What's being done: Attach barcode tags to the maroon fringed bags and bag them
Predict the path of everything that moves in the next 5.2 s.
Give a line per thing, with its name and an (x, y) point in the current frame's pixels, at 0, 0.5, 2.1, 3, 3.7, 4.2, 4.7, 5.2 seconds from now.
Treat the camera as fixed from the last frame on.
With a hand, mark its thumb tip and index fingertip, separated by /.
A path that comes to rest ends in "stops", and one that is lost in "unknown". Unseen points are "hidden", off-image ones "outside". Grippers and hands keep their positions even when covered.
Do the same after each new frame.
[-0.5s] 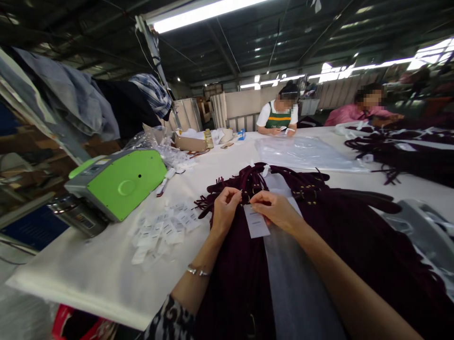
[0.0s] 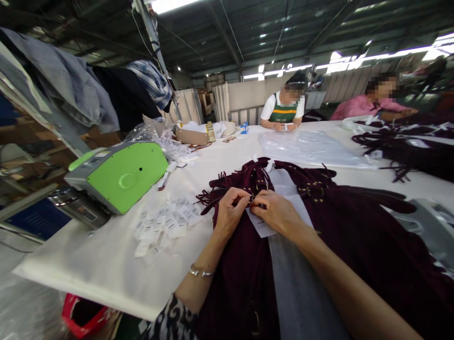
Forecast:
white barcode tag: (260, 224) (262, 221) (248, 203) (268, 214) (258, 213) stops
plastic-sleeved hang tag: hidden hidden hidden outside (253, 198) (260, 198) (243, 187) (247, 187)
left hand: (247, 197)/(249, 199) (252, 200)/(254, 204) (245, 196)/(240, 188) (274, 202)/(275, 196) (248, 181)/(250, 178) (260, 187)/(247, 174) (240, 182)/(231, 174) (245, 184)/(238, 177)
right hand: (253, 207)/(252, 210) (261, 196)/(258, 199) (400, 237)/(405, 232) (443, 207)/(402, 205) (246, 179)/(245, 168) (257, 175)/(251, 168) (258, 182)/(257, 187) (281, 166)/(275, 168)

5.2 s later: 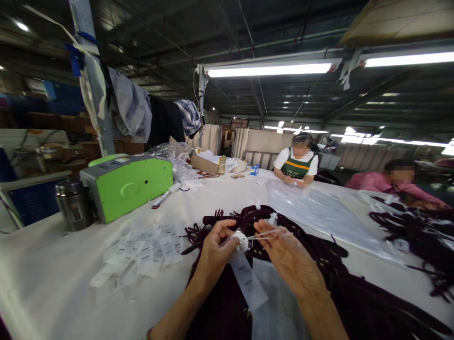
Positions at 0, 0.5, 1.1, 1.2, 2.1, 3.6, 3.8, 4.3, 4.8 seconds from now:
plastic-sleeved hang tag: (240, 242) (261, 301) hidden hidden (257, 285) (241, 276) (241, 276) (237, 265) (235, 270)
left hand: (240, 236)/(235, 224) (225, 238)/(227, 244) (236, 247)/(241, 245) (236, 247)/(242, 244) (226, 234)/(227, 236) (239, 245)/(239, 249) (237, 242)/(235, 247) (222, 228)/(221, 229) (224, 228)/(223, 223)
right hand: (281, 231)/(275, 230) (244, 245)/(242, 249) (246, 252)/(245, 261) (247, 251)/(247, 260) (242, 251)/(239, 245) (241, 248)/(235, 251) (242, 246)/(237, 249) (242, 246)/(237, 243) (229, 257)/(231, 258)

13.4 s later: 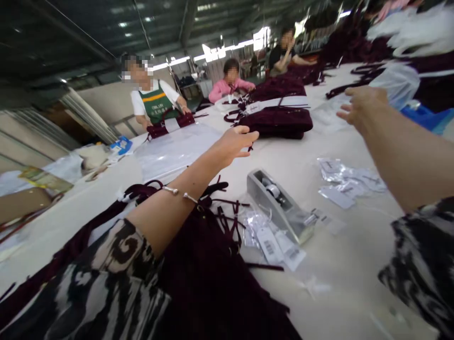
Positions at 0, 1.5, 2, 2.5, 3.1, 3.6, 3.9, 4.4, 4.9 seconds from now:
bunch of white barcode labels: (278, 246) (278, 246) (278, 246) (270, 234) (313, 264) outside outside outside outside
left hand: (258, 137)/(254, 133) (265, 258)/(264, 262) (261, 253)/(259, 256) (261, 251)/(260, 251) (283, 275)/(280, 273) unknown
right hand: (338, 93)/(335, 88) (365, 265)/(350, 251) (287, 273)/(294, 275) (293, 250)/(287, 252) (334, 292)/(337, 303) unknown

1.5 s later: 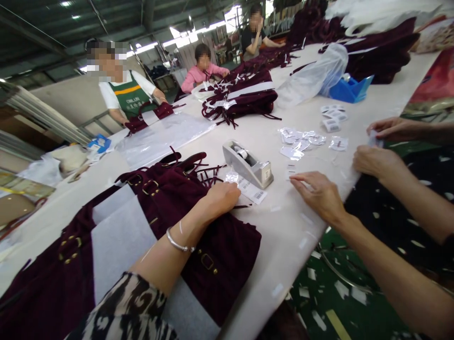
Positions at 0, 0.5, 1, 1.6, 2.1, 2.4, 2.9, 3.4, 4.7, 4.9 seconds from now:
bunch of white barcode labels: (250, 190) (250, 190) (240, 181) (254, 177) (101, 286) (90, 290) (75, 288) (69, 288) (43, 298) (45, 300)
left hand: (235, 194)/(236, 199) (232, 192)/(232, 196) (232, 191)/(234, 194) (236, 186)/(237, 189) (82, 299)/(127, 268) (83, 296)/(107, 278) (44, 319)/(89, 277) (41, 318)/(80, 296) (3, 333)/(62, 287) (3, 336)/(56, 291)
right hand: (294, 181)/(289, 177) (252, 203)/(256, 202) (254, 186)/(252, 191) (259, 181)/(265, 192) (112, 293)/(122, 269) (47, 280)/(90, 258) (89, 243)/(128, 205) (37, 306)/(77, 286) unknown

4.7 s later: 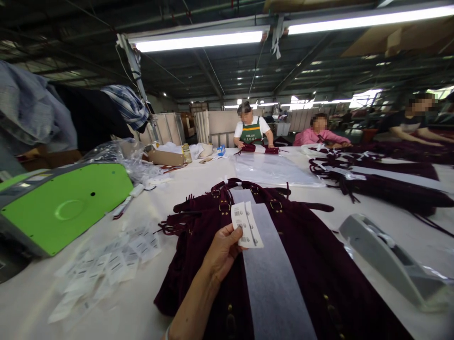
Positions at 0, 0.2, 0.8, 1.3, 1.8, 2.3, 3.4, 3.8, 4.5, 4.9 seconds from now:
bunch of white barcode labels: (246, 225) (249, 227) (257, 234) (259, 238) (256, 239) (259, 242) (257, 240) (256, 240) (254, 237) (250, 239)
left hand: (245, 228)/(249, 226) (245, 230)/(249, 226) (251, 234)/(253, 225) (250, 233)/(250, 223) (247, 228)/(250, 225) (249, 231)/(248, 225) (247, 229)/(243, 223) (249, 229)/(245, 223) (247, 230)/(241, 221) (247, 231)/(241, 221)

